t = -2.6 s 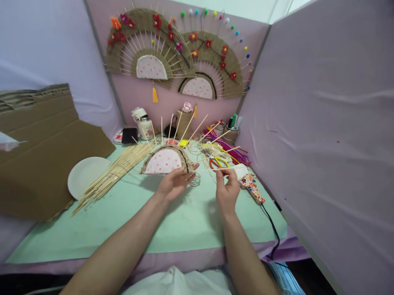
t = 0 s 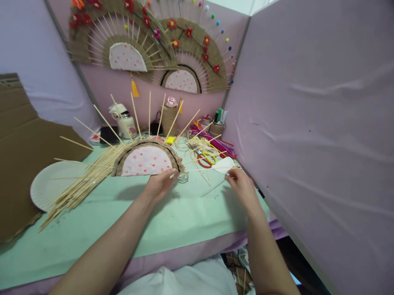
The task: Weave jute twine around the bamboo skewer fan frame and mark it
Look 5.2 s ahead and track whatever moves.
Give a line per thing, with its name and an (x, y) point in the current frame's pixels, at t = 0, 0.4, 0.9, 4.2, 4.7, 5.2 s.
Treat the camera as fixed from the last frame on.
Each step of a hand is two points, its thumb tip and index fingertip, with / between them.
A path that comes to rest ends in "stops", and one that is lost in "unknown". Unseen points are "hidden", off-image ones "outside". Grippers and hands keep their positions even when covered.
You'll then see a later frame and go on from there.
floral-patterned hot glue gun: (236, 172) (234, 175) hidden hidden hidden (238, 180)
right hand: (224, 178)/(225, 175) (234, 180)/(239, 175) unknown

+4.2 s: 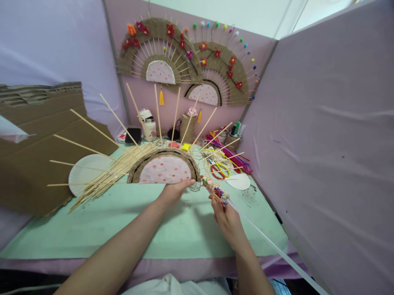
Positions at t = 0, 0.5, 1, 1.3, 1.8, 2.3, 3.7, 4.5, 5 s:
cardboard fan frame with bamboo skewers and pink dotted center: hidden (162, 164) (163, 162) (165, 164) (167, 165) (169, 165) (167, 164) (170, 173) (165, 163)

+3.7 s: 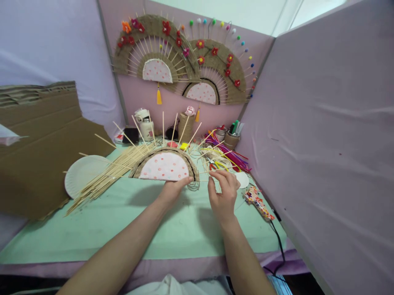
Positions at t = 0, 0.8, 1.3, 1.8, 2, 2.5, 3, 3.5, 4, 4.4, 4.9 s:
cardboard fan frame with bamboo skewers and pink dotted center: (165, 164) (168, 173) (163, 164) (180, 168) (181, 170) (179, 168) (178, 168) (176, 166) (177, 166) (176, 165) (181, 168)
left hand: (192, 177)/(189, 166) (197, 183)/(194, 172) (189, 176)/(189, 173) (193, 187)/(197, 182) (194, 188)/(197, 183) (194, 187)/(197, 182) (195, 187)/(196, 182) (195, 185)/(197, 178) (197, 190)/(200, 179) (195, 188)/(199, 181) (197, 194)/(202, 182)
right hand: (211, 178)/(209, 173) (204, 179)/(204, 180) (225, 179)/(224, 180) (209, 189)/(205, 178) (205, 190)/(200, 182) (204, 188)/(203, 185) (205, 186)/(205, 186) (207, 188)/(204, 185) (207, 186)/(206, 191) (209, 187)/(206, 185) (206, 192)/(205, 194)

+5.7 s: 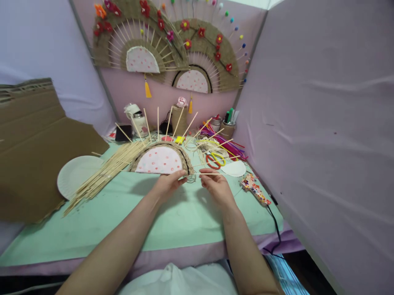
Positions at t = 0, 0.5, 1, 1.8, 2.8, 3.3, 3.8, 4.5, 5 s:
cardboard fan frame with bamboo skewers and pink dotted center: (160, 158) (149, 159) (143, 159) (150, 157) (150, 157) (152, 154) (165, 159) (171, 159) (169, 161)
left hand: (185, 171)/(186, 168) (180, 165)/(179, 154) (176, 164)/(174, 155) (179, 168)/(179, 157) (180, 168)/(179, 157) (175, 167)/(179, 159) (175, 163)/(177, 157) (174, 165)/(176, 158) (171, 162)/(177, 155)
right hand: (201, 176)/(200, 171) (186, 161)/(189, 154) (181, 161)/(183, 152) (184, 164)/(185, 159) (185, 164)/(185, 160) (190, 176)/(192, 162) (194, 169)/(194, 169) (192, 188)/(194, 173) (183, 186)/(186, 164)

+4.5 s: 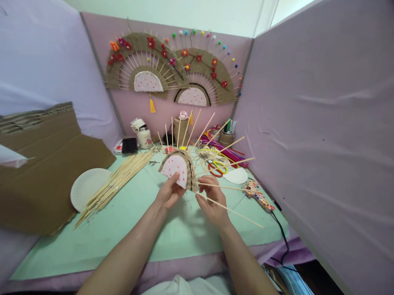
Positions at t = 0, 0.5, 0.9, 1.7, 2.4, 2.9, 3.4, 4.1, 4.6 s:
floral-patterned hot glue gun: (255, 193) (255, 193) (254, 190) (239, 178) (183, 193) (182, 197) stops
left hand: (180, 174)/(181, 167) (176, 171)/(182, 164) (174, 172)/(179, 163) (176, 175)/(177, 167) (180, 170)/(184, 173) (181, 172)/(185, 173) (181, 173)/(185, 173) (182, 175)/(183, 176) (181, 176)/(183, 178)
right hand: (198, 195)/(199, 180) (189, 194)/(192, 173) (247, 194)/(251, 184) (239, 188)/(233, 182) (188, 201)/(188, 205) (187, 204)/(185, 207) stops

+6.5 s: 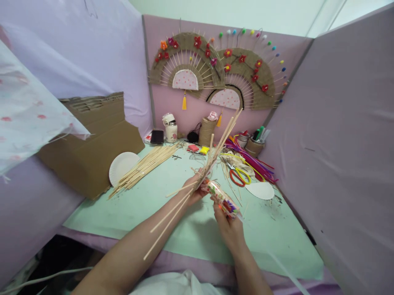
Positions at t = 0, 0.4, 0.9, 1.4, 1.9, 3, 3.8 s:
cardboard fan frame with bamboo skewers and pink dotted center: (205, 172) (201, 167) (197, 161) (199, 162) (201, 163) stops
floral-patterned hot glue gun: (223, 200) (274, 195) (277, 205) stops
right hand: (215, 204)/(213, 203) (266, 200)/(270, 196) (254, 191)/(250, 189) (224, 186)/(219, 186) (225, 187)/(220, 187) (229, 186)/(232, 185) (228, 189)/(230, 183)

